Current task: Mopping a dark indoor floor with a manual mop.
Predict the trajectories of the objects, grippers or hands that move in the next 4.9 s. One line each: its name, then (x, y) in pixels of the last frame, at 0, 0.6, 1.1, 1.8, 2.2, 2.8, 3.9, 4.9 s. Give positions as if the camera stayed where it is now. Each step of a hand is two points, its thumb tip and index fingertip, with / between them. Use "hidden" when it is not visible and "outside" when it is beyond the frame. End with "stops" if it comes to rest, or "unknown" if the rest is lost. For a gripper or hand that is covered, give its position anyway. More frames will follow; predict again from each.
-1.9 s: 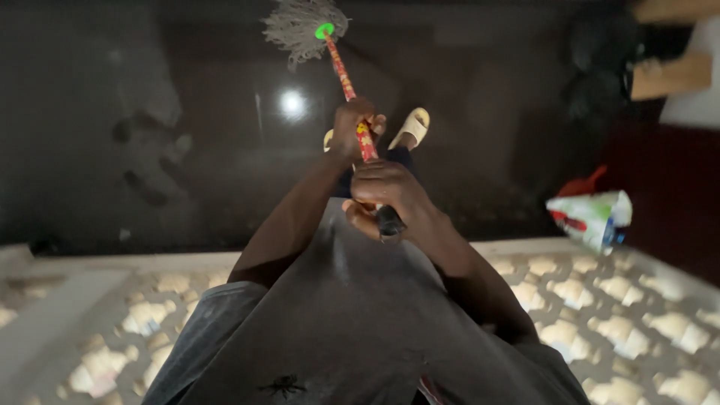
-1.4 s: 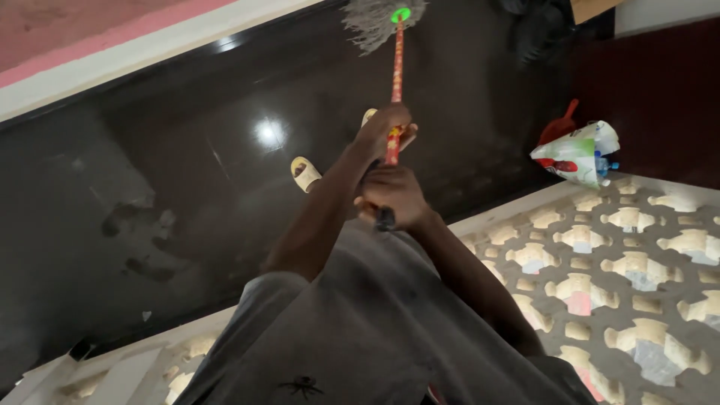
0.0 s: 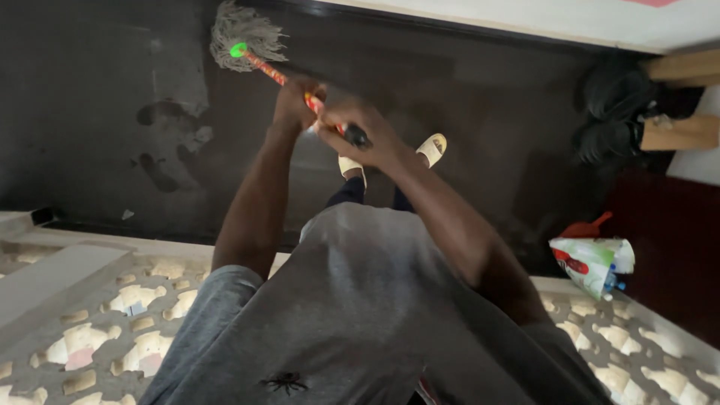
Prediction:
string mop with red patterned handle: (279, 78) (487, 62) (427, 43) (280, 68) (267, 108) (526, 138) (429, 182) (428, 209)
left hand: (326, 97)/(320, 94) (515, 107)/(516, 98) (474, 76)/(477, 64) (345, 101)/(335, 99) (333, 137)/(317, 140) (531, 175)/(516, 172) (468, 216)/(457, 207) (455, 222)/(440, 219)
right hand: (320, 129)/(332, 131) (522, 84)/(527, 90) (489, 55)/(502, 62) (314, 114)/(330, 118) (315, 176)/(331, 178) (514, 215)/(525, 224) (492, 254)/(488, 263) (452, 304)/(472, 302)

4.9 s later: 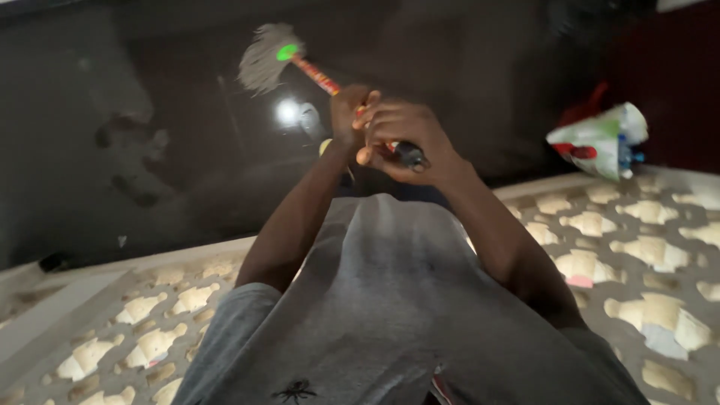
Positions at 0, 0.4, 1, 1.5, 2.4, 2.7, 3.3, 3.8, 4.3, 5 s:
string mop with red patterned handle: (322, 80) (528, 59) (453, 71) (225, 140) (464, 96) (467, 110) (213, 210) (293, 185) (415, 158) (357, 162)
left hand: (381, 103)/(367, 108) (532, 104)/(514, 105) (526, 85)/(504, 87) (312, 136)/(301, 138) (530, 91)/(529, 83) (555, 115)/(536, 114) (299, 201)/(295, 199) (380, 184)/(376, 178) (473, 189)/(465, 185) (418, 165)/(402, 171)
right hand: (360, 159)/(382, 150) (531, 126)/(531, 134) (636, 79)/(610, 82) (307, 139)/(305, 141) (538, 70)/(562, 60) (625, 72)/(620, 96) (292, 231)/(300, 228) (353, 217)/(369, 220) (416, 217)/(437, 225) (442, 200)/(459, 198)

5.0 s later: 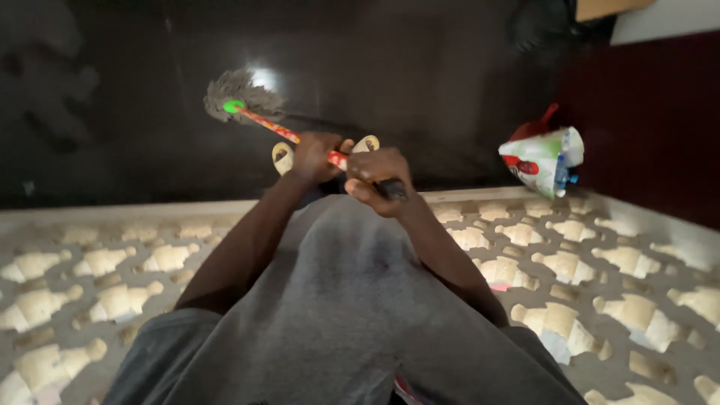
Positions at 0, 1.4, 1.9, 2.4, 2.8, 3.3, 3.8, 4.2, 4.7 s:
string mop with red patterned handle: (279, 129) outside outside (531, 89) outside (507, 2) (488, 149) (538, 92) outside
left hand: (354, 148)/(337, 152) (468, 45)/(458, 37) (492, 113)/(475, 91) (458, 180)/(446, 161) (453, 77)/(447, 60) (437, 88)/(428, 69) (421, 177)/(418, 157) (462, 129)/(452, 112) outside
right hand: (352, 180)/(372, 182) (488, 12)/(474, 30) (552, 90)/(518, 98) (543, 182)/(496, 183) (496, 57)/(472, 66) (442, 49)/(438, 86) (462, 112)/(439, 136) (546, 54)/(516, 63) outside

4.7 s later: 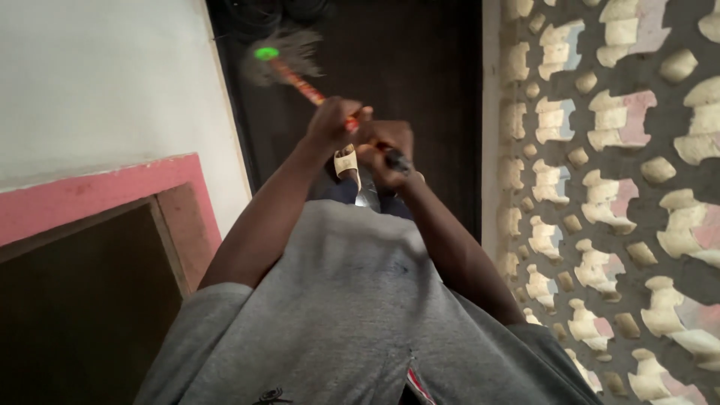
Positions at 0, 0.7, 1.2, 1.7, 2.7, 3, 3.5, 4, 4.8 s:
string mop with red patterned handle: (307, 90) (389, 81) (428, 103) (368, 99) (573, 106) (551, 105) (387, 89) (341, 103) (525, 129)
left hand: (369, 113)/(351, 121) (405, 120)/(388, 128) (430, 158)/(419, 157) (405, 152)/(391, 148) (564, 160)/(542, 158) (554, 158)/(528, 157) (434, 120)/(411, 130) (381, 137)/(363, 142) (513, 168)/(494, 164)
right hand: (361, 146)/(369, 155) (372, 198)/(381, 193) (395, 188)/(413, 201) (425, 166)/(438, 177) (580, 188)/(590, 200) (582, 186)/(581, 200) (453, 141)/(459, 155) (394, 166)/(399, 174) (526, 202)/(530, 213)

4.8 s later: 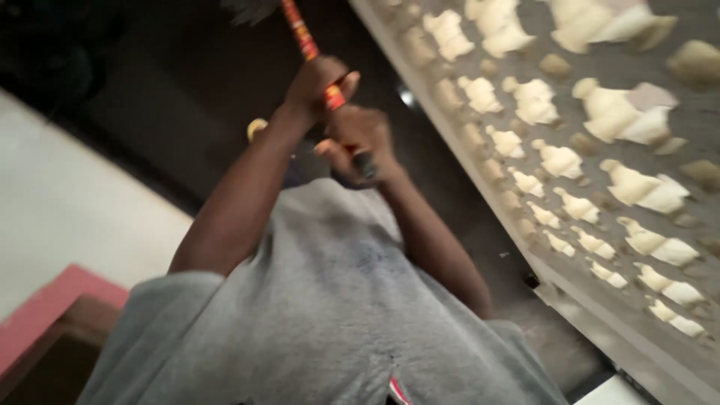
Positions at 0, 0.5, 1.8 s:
string mop with red patterned handle: (306, 43) (289, 88) (151, 140)
left hand: (357, 75)/(337, 85) (332, 105)/(312, 118) (244, 126)/(230, 111)
right hand: (319, 147)/(344, 148) (336, 164)/(362, 162) (153, 130)/(188, 148)

